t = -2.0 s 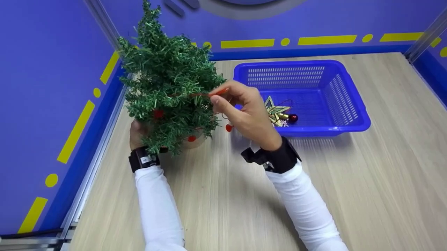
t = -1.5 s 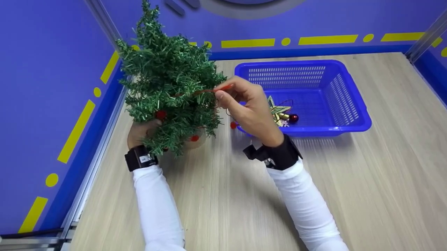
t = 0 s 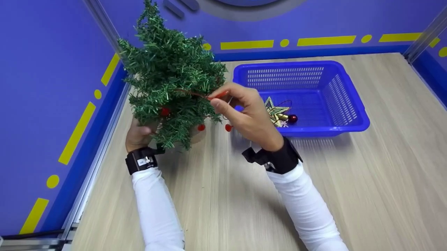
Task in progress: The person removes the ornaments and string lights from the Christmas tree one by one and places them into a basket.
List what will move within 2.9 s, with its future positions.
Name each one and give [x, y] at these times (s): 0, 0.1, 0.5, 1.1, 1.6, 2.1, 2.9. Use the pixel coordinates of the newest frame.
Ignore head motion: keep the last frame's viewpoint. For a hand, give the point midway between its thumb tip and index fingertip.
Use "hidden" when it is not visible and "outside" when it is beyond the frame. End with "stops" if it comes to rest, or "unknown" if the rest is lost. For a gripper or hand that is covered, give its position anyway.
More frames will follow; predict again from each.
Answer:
red string garland with pom-poms: [196, 95] [198, 94] [197, 96] [196, 101] [196, 100] [199, 101] [197, 114]
right hand: [216, 103] [216, 103] [217, 106] [214, 112] [214, 111] [215, 112] [216, 127]

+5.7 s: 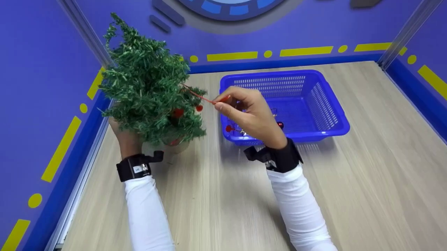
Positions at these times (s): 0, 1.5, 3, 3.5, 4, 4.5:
red string garland with pom-poms: [201, 98] [212, 100] [193, 113] [199, 114] [200, 124] [188, 151]
left hand: [134, 104] [117, 113] [124, 95] [123, 97] [127, 100] [129, 102]
right hand: [218, 109] [247, 109] [201, 114] [213, 114] [220, 124] [201, 149]

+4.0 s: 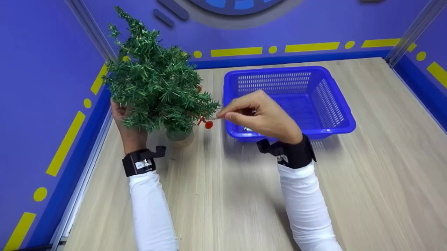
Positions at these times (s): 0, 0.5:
red string garland with pom-poms: [205, 120] [192, 147]
right hand: [224, 119] [205, 145]

